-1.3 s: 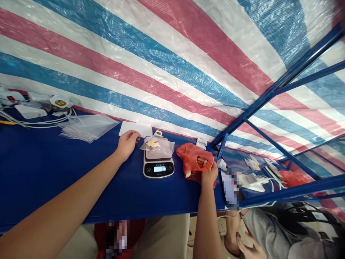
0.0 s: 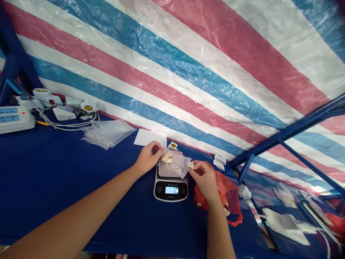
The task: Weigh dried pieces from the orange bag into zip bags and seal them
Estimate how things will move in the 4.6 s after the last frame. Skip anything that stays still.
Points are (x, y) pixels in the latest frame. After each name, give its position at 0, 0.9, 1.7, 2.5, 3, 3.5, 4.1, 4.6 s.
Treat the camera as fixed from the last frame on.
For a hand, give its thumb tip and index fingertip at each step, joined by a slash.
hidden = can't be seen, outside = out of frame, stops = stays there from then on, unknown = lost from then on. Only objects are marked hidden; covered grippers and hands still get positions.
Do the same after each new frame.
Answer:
pale dried slice: (191, 165) (181, 171) (179, 171) (179, 171) (179, 171) (179, 171) (179, 171) hidden
left hand: (164, 150)/(161, 152) (169, 154)/(164, 154) (150, 140)/(148, 143) (151, 140)/(150, 144) (96, 215)/(108, 196) (80, 222)/(95, 207) (147, 149)/(147, 149) (143, 147)/(142, 146)
right hand: (188, 169)/(193, 171) (182, 175)/(185, 174) outside unknown

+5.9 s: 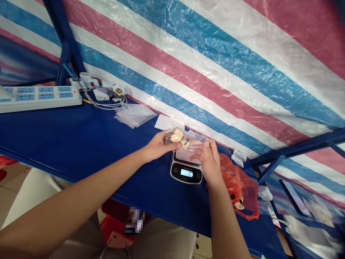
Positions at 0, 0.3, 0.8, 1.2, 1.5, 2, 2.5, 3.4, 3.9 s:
clear zip bag with dried pieces: (185, 140) (188, 143) (189, 144) (188, 145) (187, 146) (186, 143) (187, 142) (194, 150) (194, 150)
left hand: (184, 146)/(180, 137) (182, 141)/(183, 138) (182, 143)/(181, 138) (182, 145)/(182, 138) (183, 147)/(184, 139) (184, 148)/(180, 136) (183, 149)/(182, 137) (169, 132)/(164, 128) (165, 132)/(152, 136)
right hand: (205, 141)/(202, 144) (206, 142)/(203, 148) (207, 142)/(204, 144) (205, 143)/(201, 144) (203, 146)/(195, 144) (202, 145)/(200, 147) (204, 142)/(204, 146) (218, 143)/(219, 149) (223, 142)/(234, 158)

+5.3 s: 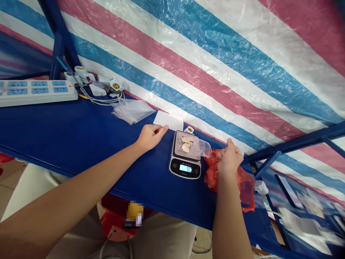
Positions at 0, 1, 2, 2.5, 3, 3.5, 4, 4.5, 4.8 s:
clear zip bag with dried pieces: (192, 146) (192, 146) (199, 141) (200, 138) (196, 143) stops
left hand: (167, 127)/(155, 138) (165, 130)/(157, 144) (167, 130)/(163, 134) stops
right hand: (229, 138)/(232, 154) (222, 138)/(219, 151) (215, 138)/(215, 135) (220, 138)/(220, 135) (227, 139)/(221, 145) (223, 140)/(218, 144) (221, 140)/(218, 144) (214, 139)/(215, 141) (213, 140)/(214, 140)

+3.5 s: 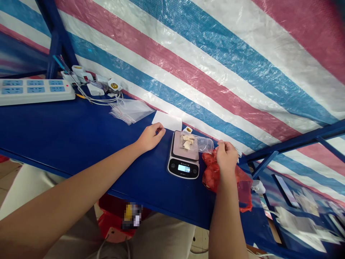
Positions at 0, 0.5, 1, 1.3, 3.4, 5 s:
clear zip bag with dried pieces: (195, 143) (195, 143) (195, 143) (194, 142) (74, 90) (74, 90)
empty clear zip bag: hidden hidden hidden hidden (150, 140) (181, 241)
left hand: (166, 130)/(162, 134) (166, 130)/(161, 134) (166, 130)/(162, 134) (166, 130)/(162, 134) (163, 124)/(161, 129) outside
right hand: (221, 141)/(216, 145) (219, 140)/(216, 144) (212, 139)/(213, 141) (211, 140)/(212, 140) (161, 143)/(164, 155) (206, 227)/(200, 227)

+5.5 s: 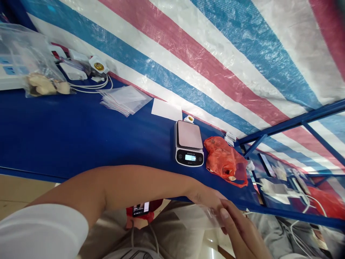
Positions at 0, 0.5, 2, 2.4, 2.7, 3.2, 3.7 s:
left hand: (220, 223)/(230, 223) (220, 229)/(230, 224) (222, 234)/(235, 224) (219, 232)/(233, 222) (221, 233)/(234, 222) (224, 234)/(234, 224) unknown
right hand: (223, 213)/(214, 202) (221, 219)/(215, 201) (250, 188)/(241, 188) (231, 168)/(236, 166) (235, 162)/(242, 161) (228, 165)/(227, 171) (244, 165)/(242, 163)

